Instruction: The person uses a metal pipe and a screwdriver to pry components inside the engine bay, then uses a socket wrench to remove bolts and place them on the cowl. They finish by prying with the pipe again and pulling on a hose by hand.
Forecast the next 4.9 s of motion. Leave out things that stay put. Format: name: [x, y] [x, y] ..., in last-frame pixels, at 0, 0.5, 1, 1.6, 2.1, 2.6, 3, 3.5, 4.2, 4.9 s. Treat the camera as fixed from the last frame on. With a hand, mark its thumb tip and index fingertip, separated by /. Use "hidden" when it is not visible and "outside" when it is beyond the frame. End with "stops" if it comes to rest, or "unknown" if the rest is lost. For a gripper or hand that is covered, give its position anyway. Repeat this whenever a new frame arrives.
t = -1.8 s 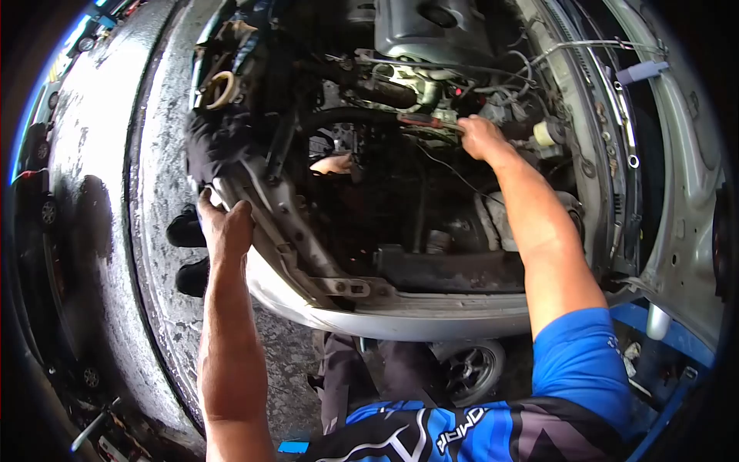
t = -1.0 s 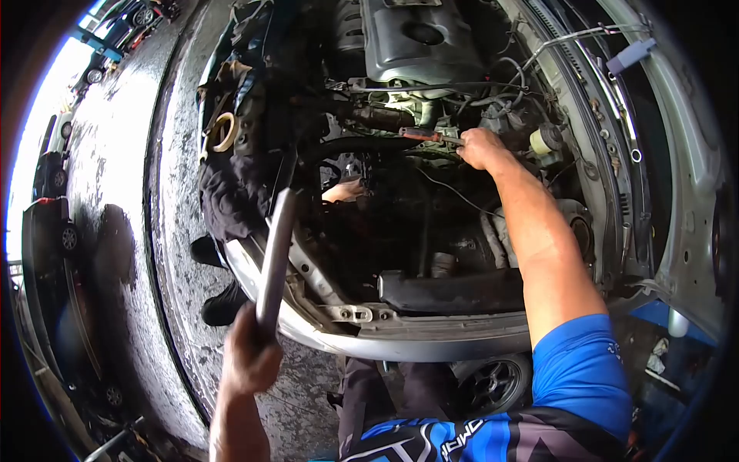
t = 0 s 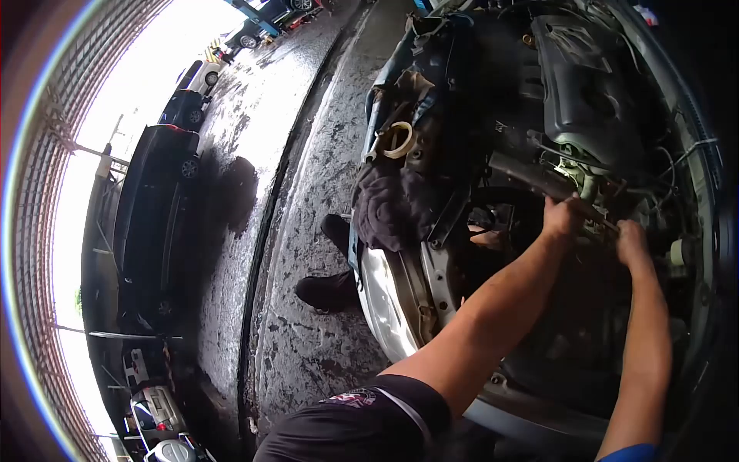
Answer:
metal pipe: [545, 185] [558, 194] [563, 212] [556, 213] [556, 214] [558, 215] [558, 220] [561, 221] [552, 243] [558, 216]
ratchet wrench with red handle: [603, 222] hidden hidden [608, 226] [607, 227] [607, 227] [608, 229] [609, 231] stops
left hand: [579, 190]/[572, 186] [533, 193]/[528, 162] [526, 203]/[525, 196] [525, 213]/[518, 204] [523, 214]/[521, 203] [521, 217]/[520, 206] [521, 225]/[520, 214] [523, 224]/[522, 214] [514, 255]/[514, 246] [526, 208]/[523, 193]

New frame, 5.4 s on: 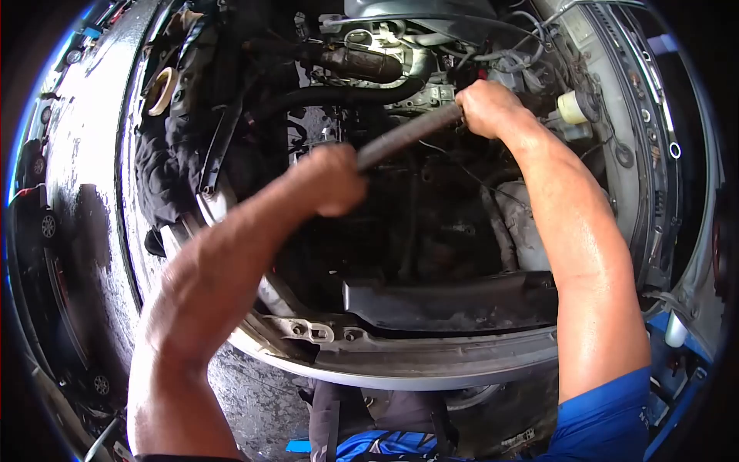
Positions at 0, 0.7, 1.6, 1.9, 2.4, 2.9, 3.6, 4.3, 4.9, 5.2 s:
metal pipe: [390, 143] [383, 107] [391, 123] [388, 116] [427, 170] [417, 164] [422, 169] [374, 74] [384, 122] [345, 93]
left hand: [369, 179]/[344, 165] [336, 119]/[334, 105] [366, 157]/[347, 145] [339, 143]/[335, 112] [415, 221]/[389, 207] [399, 214]/[377, 196] [398, 222]/[380, 198] [326, 68]/[326, 49] [343, 146]/[342, 128] [300, 111]/[294, 97]
right hand: [476, 112]/[469, 109] [468, 106]/[469, 103] [475, 108]/[464, 106] [475, 105]/[466, 101] [480, 111]/[470, 108] [479, 112]/[469, 111] [486, 116]/[475, 112] [469, 108]/[466, 104] [474, 104]/[461, 101] [437, 79]/[427, 78]

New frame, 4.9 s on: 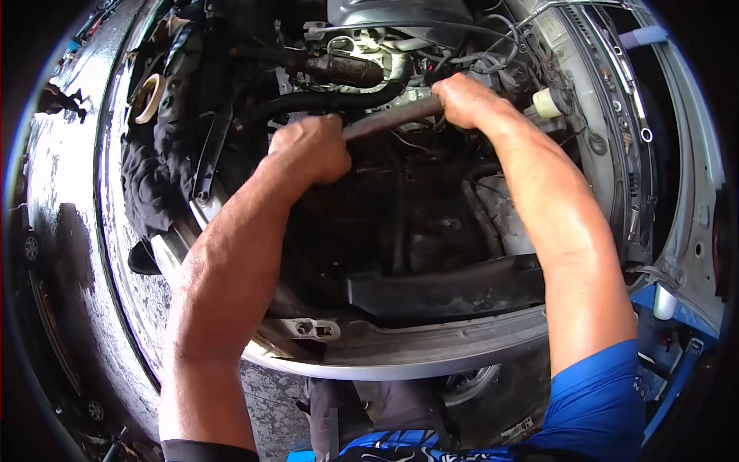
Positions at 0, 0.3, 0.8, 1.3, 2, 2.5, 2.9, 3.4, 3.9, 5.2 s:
metal pipe: [372, 124] [335, 97] [321, 111] [320, 102] [329, 122] [326, 131] [328, 123] [335, 131] [368, 173] [348, 174]
left hand: [333, 148]/[330, 131] [293, 115]/[286, 102] [277, 126]/[279, 116] [276, 119]/[283, 108] [300, 154]/[291, 138] [296, 165]/[288, 153] [295, 148]/[290, 137] [310, 161]/[299, 150] [365, 210]/[347, 202] [351, 215]/[342, 220]
right hand: [454, 104]/[441, 102] [418, 82]/[409, 81] [395, 91]/[388, 92] [397, 92]/[392, 89] [389, 88]/[382, 88] [386, 91]/[379, 91] [392, 93]/[383, 92] [394, 95]/[385, 94] [383, 94]/[375, 93] [366, 93]/[368, 97]

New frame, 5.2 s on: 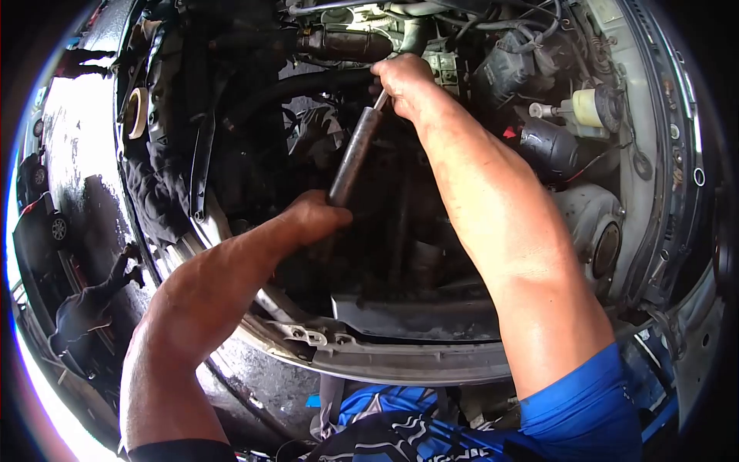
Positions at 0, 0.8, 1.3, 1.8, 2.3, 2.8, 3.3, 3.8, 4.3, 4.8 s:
metal pipe: [350, 167] [358, 172] [357, 175] [356, 175] [357, 174] [367, 170] [362, 157] [346, 148] [281, 358] [264, 452]
ratchet wrench with red handle: [381, 100] [377, 113] [376, 116] [376, 116] [376, 116] [384, 110] [387, 99] [402, 88] hidden hidden
left hand: [350, 215]/[344, 214] [373, 217]/[368, 223] [375, 215]/[370, 222] [375, 216]/[370, 223] [378, 215]/[374, 222] [382, 211]/[377, 218] [367, 200]/[355, 208] [331, 191]/[315, 168] [281, 352]/[280, 319] [266, 431]/[254, 413]
right hand: [371, 69]/[375, 73] [376, 68]/[382, 69] [377, 68]/[378, 70] [379, 68]/[380, 69] [382, 68]/[384, 68] [382, 68]/[384, 68] [377, 66]/[379, 67] [398, 58]/[403, 66] [568, 88]/[534, 77] outside

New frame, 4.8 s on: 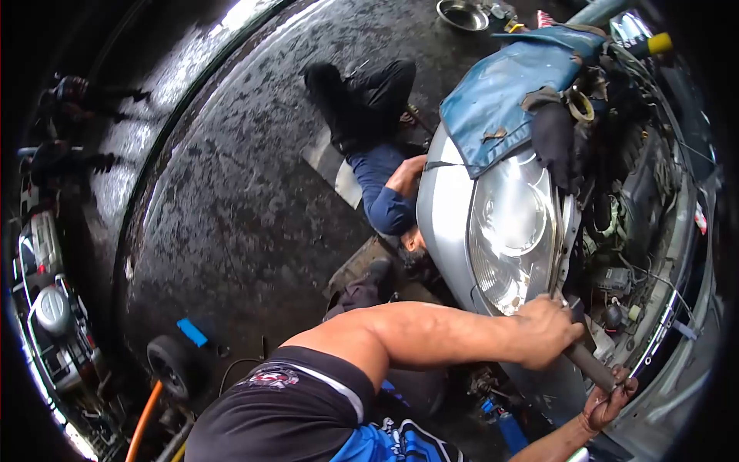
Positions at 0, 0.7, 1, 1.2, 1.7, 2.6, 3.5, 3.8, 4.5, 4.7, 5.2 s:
metal pipe: [581, 358] [436, 335] [380, 370] hidden hidden hidden [323, 327] [381, 353] [456, 439] [452, 442] [442, 451]
ratchet wrench with red handle: hidden [468, 373] [391, 394] [360, 402] [306, 398] [291, 360] [347, 337] [406, 363] [475, 427] [464, 425] [456, 414]
socket extension bar: hidden [497, 325] [426, 387] [390, 415] hidden hidden [361, 356] [415, 389] [497, 421] [490, 415] [490, 400]
deep chrome socket: hidden [531, 300] [452, 392] [407, 429] hidden hidden [366, 382] [462, 436] [617, 392] stops
left hand: [548, 352]/[564, 330] [428, 348]/[445, 341] [366, 375]/[394, 375] [350, 401]/[373, 397] [298, 395]/[309, 400] [292, 365]/[296, 361] [350, 339]/[358, 346] [406, 364]/[409, 369] [468, 434]/[477, 425] [470, 429]/[470, 416] [463, 410]/[463, 407]
right hand: [620, 387]/[631, 375] [463, 405]/[470, 402] [379, 398]/[385, 399] [362, 406]/[371, 407] [302, 397]/[316, 401] [287, 369]/[296, 368] [362, 364]/[380, 368] [464, 424]/[471, 428] [612, 390]/[610, 393] [611, 389]/[610, 392] [609, 397]/[606, 394]

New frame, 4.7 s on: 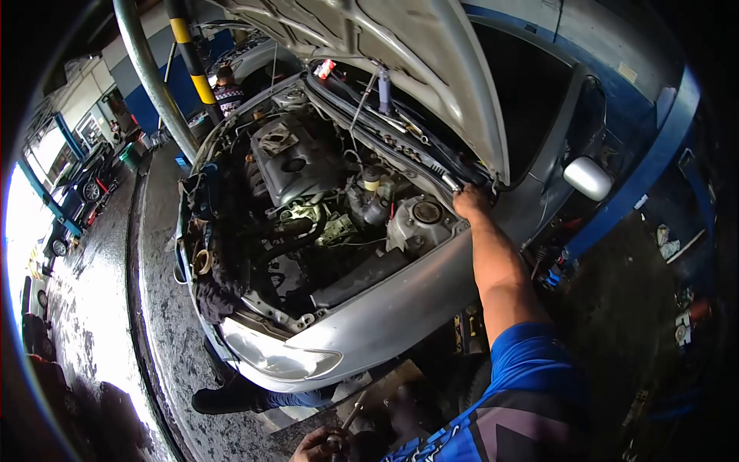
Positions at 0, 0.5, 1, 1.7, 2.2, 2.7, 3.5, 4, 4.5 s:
metal pipe: [353, 455] outside outside [336, 460] outside outside outside outside outside
ratchet wrench with red handle: [334, 444] [332, 443] [343, 445] [326, 419] [299, 426] [299, 453] [311, 429] [301, 440] [283, 439]
socket extension bar: [352, 416] [352, 407] [362, 405] [352, 377] [332, 392] [330, 445] [358, 414] [340, 451] [312, 456]
slim chrome socket: hidden hidden hidden [438, 244] [353, 356] [324, 423] [364, 389] [325, 426] [302, 437]
left hand: [331, 443]/[340, 433] [323, 439]/[337, 434] [329, 436]/[345, 433] [326, 421]/[335, 405] [292, 425]/[312, 408] [292, 451]/[314, 441] [303, 428]/[322, 423] [288, 435]/[308, 427] [271, 441]/[298, 426]
right hand: [457, 189]/[468, 183] [466, 189]/[468, 191] [459, 190]/[466, 194] [429, 232]/[428, 237] [330, 339]/[319, 334] [329, 420]/[309, 416] [370, 403]/[365, 395] [341, 439]/[330, 429] [310, 441]/[321, 435]

